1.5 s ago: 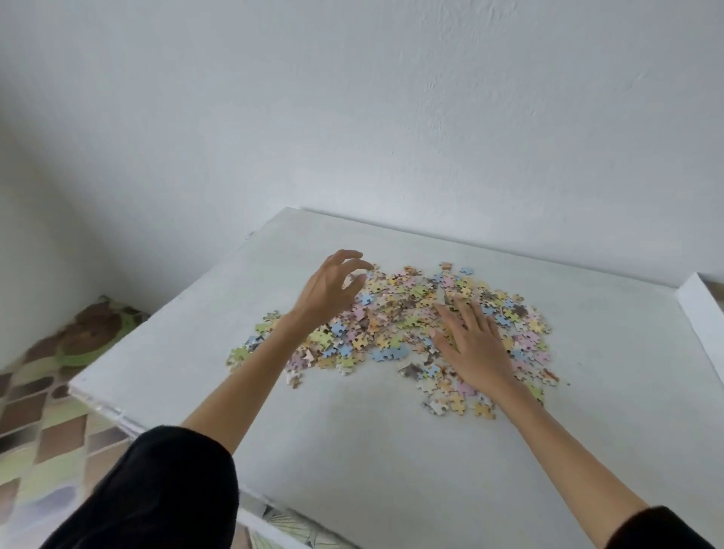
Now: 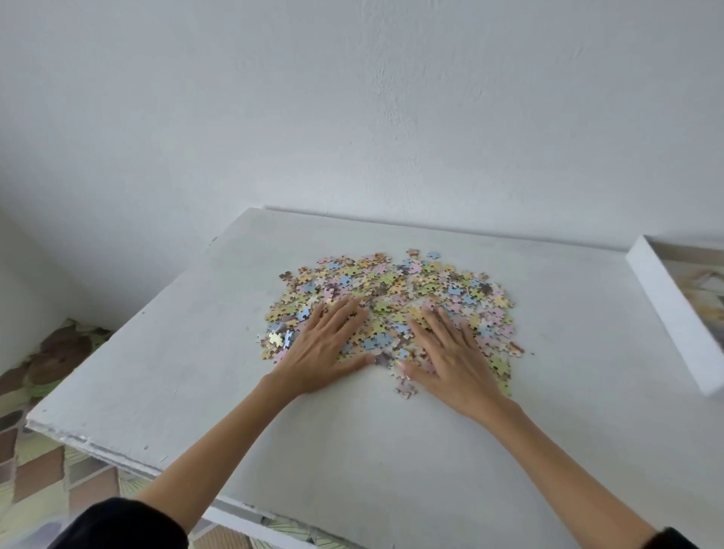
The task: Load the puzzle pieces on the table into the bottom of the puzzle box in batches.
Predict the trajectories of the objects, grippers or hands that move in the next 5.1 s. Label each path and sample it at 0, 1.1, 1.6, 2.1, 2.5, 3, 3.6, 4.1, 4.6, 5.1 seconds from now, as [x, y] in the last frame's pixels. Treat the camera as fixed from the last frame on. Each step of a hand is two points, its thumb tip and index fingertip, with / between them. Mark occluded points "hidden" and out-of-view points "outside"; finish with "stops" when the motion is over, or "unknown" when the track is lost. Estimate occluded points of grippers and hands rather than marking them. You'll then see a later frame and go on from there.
pile of puzzle pieces: [390, 311] [389, 317] [394, 318] [390, 333] [390, 332] [387, 333] [389, 325] stops
handful of puzzle pieces: hidden hidden hidden [366, 301] [360, 297] [361, 299] [357, 290] [374, 269] [437, 261] [635, 277]
handful of puzzle pieces: hidden hidden hidden [435, 319] [437, 312] [429, 332] [439, 306] [465, 279] [527, 265] [684, 245]
left hand: [374, 354]/[369, 302] [362, 289]/[359, 265] [382, 322]/[388, 274] [385, 317]/[387, 298] [382, 314]/[375, 297] [383, 312]/[376, 297] [380, 306]/[376, 288] [396, 285]/[390, 270] [467, 280]/[455, 265] [667, 306]/[654, 289]
right hand: [402, 361]/[410, 309] [428, 302]/[452, 265] [407, 332]/[409, 277] [407, 318]/[410, 309] [407, 311]/[414, 303] [405, 356]/[392, 297] [405, 305]/[403, 296] [426, 276]/[427, 270] [499, 265]/[502, 260] [698, 249]/[705, 245]

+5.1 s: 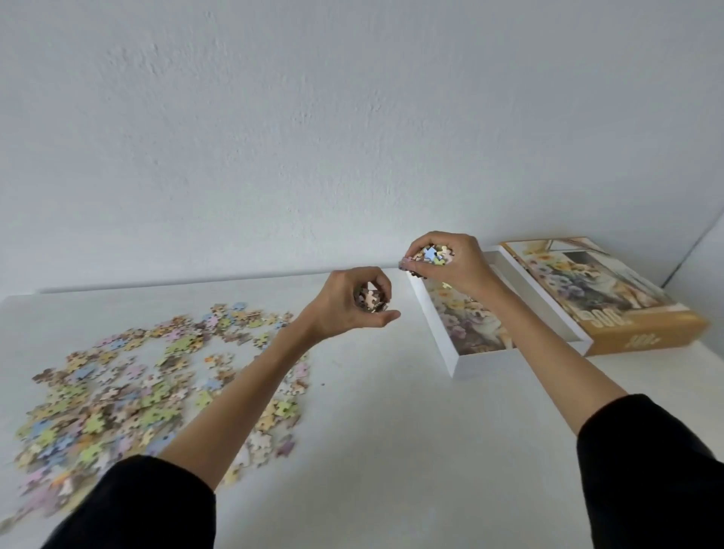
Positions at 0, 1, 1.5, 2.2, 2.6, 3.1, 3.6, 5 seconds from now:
pile of puzzle pieces: [153, 396] [153, 396] [153, 396] [153, 396] [182, 408] [173, 408] [178, 392] [185, 383]
handful of puzzle pieces: [370, 297] [483, 334] [483, 334] hidden hidden hidden hidden hidden
handful of puzzle pieces: [432, 256] [460, 301] [460, 301] hidden hidden hidden hidden hidden
left hand: [395, 315]/[383, 303] [516, 320]/[511, 313] [453, 311]/[451, 308] [154, 408]/[173, 370] [153, 444]/[160, 356] [114, 480]/[152, 372] [129, 450]/[147, 356] [148, 379]/[162, 366]
right hand: [404, 264]/[409, 260] [469, 260]/[466, 265] [429, 252]/[425, 254] [214, 400]/[223, 347] [179, 455]/[203, 364] [157, 466]/[182, 369] [166, 439]/[191, 352] [194, 363]/[188, 349]

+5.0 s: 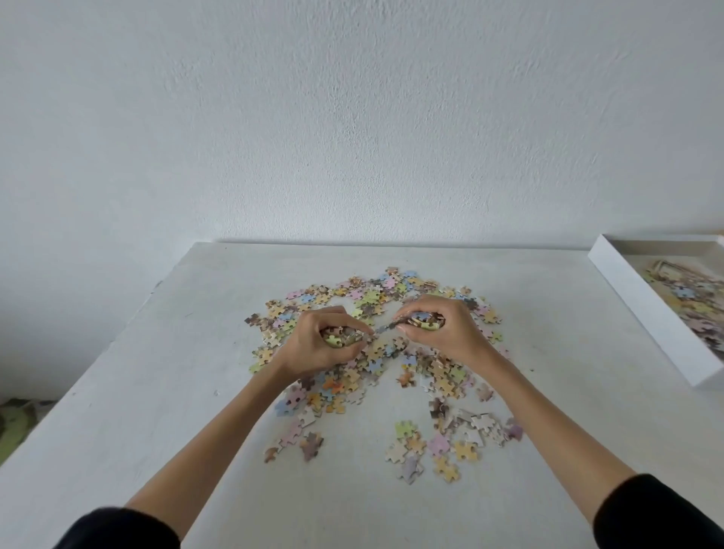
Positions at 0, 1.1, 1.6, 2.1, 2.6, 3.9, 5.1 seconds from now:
pile of puzzle pieces: [379, 362] [379, 362] [379, 362] [379, 362] [379, 362] [379, 362] [356, 352]
handful of puzzle pieces: [343, 336] [506, 307] [722, 307] outside outside hidden hidden
handful of puzzle pieces: [423, 320] [573, 254] outside outside [715, 284] hidden hidden
left hand: [368, 339]/[373, 328] [534, 319]/[548, 310] outside outside outside [397, 361]/[389, 332] [307, 317]/[306, 291]
right hand: [399, 329]/[394, 314] [540, 261]/[537, 250] [722, 242]/[714, 232] outside/[723, 233] [697, 257]/[689, 258] [426, 340]/[413, 302] [384, 302]/[386, 287]

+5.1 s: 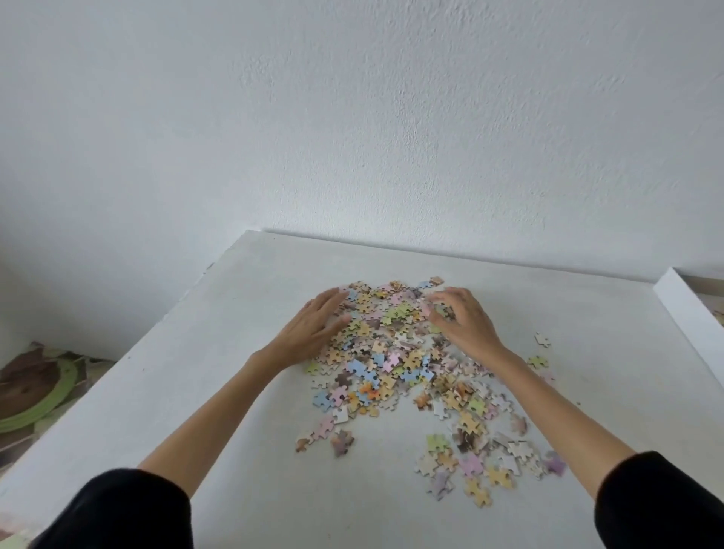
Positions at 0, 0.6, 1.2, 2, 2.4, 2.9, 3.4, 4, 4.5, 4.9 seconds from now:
pile of puzzle pieces: [390, 357] [397, 365] [409, 368] [418, 361] [418, 362] [414, 354] [413, 344] [414, 339] [404, 342] [404, 342]
handful of puzzle pieces: hidden hidden hidden hidden hidden hidden [383, 375] [377, 374] [370, 368] [421, 356]
handful of puzzle pieces: hidden hidden hidden hidden hidden hidden [447, 391] [437, 392] [459, 364] [494, 329]
left hand: [349, 316]/[348, 289] [380, 298]/[385, 283] [429, 310]/[431, 297] [370, 479]/[370, 361] [400, 425]/[382, 339] [405, 414]/[396, 318] [400, 404]/[409, 343] [402, 396]/[402, 357] [397, 384]/[401, 366] [450, 374]/[455, 355]
right hand: [425, 310]/[428, 295] [408, 302]/[406, 288] [507, 326]/[500, 308] [454, 510]/[495, 390] [441, 463]/[476, 366] [434, 439]/[448, 338] [428, 411]/[428, 369] [420, 412]/[415, 350] [433, 369]/[426, 344] [464, 336]/[458, 309]

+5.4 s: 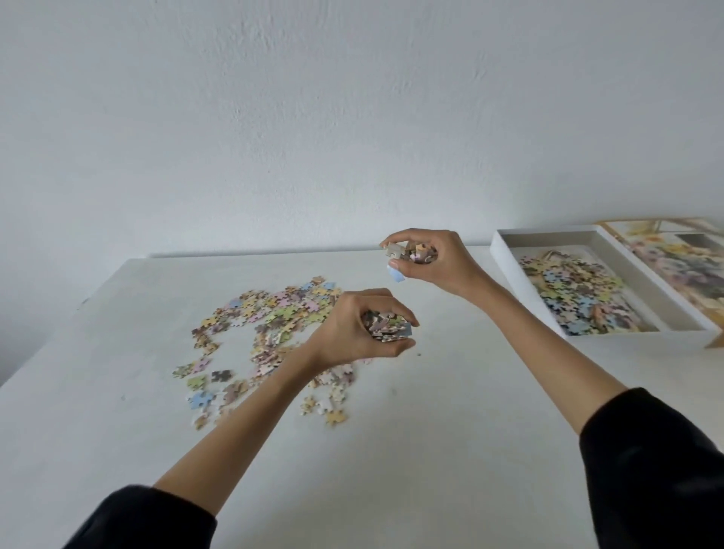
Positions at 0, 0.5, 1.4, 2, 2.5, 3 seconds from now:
handful of puzzle pieces: [387, 326] [534, 298] [591, 309] hidden hidden hidden
handful of puzzle pieces: [412, 252] [553, 225] [609, 268] hidden hidden hidden
left hand: [414, 336]/[415, 320] [562, 309]/[564, 294] [627, 306]/[613, 295] [596, 317]/[593, 301] [575, 294]/[559, 270] [558, 271]/[545, 259]
right hand: [389, 264]/[383, 251] [527, 234]/[518, 221] [577, 247]/[569, 235] [574, 275]/[566, 269] [574, 269]/[568, 251] [589, 257]/[585, 252]

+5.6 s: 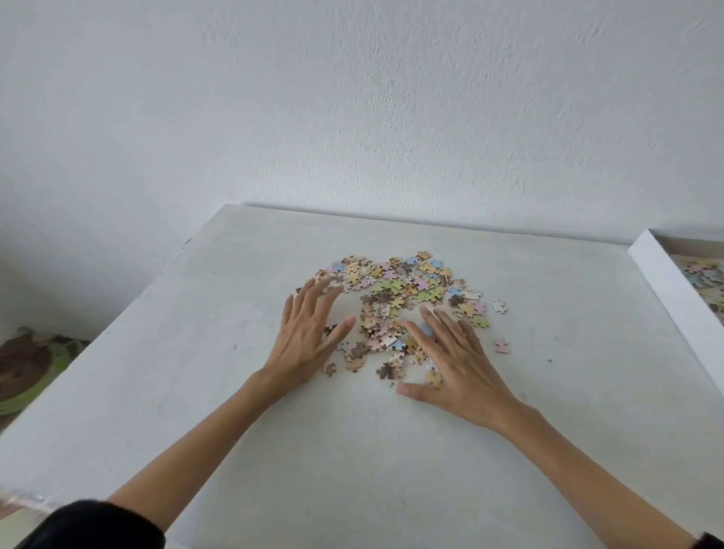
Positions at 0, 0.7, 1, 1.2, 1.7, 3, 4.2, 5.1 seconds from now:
handful of puzzle pieces: hidden hidden hidden hidden hidden [382, 332] [398, 320] outside
handful of puzzle pieces: hidden hidden hidden hidden hidden [432, 327] [452, 259] outside
left hand: [353, 317]/[344, 283] [326, 274]/[318, 258] [360, 304]/[340, 264] [375, 305]/[352, 267] [374, 263]/[362, 249] [398, 348]/[393, 315] [425, 327]/[425, 307] outside
right hand: [399, 386]/[405, 313] [355, 360]/[388, 286] [453, 325]/[484, 279] [437, 336]/[466, 283] [409, 271]/[409, 252] [412, 339]/[414, 315] [432, 261]/[427, 262] outside

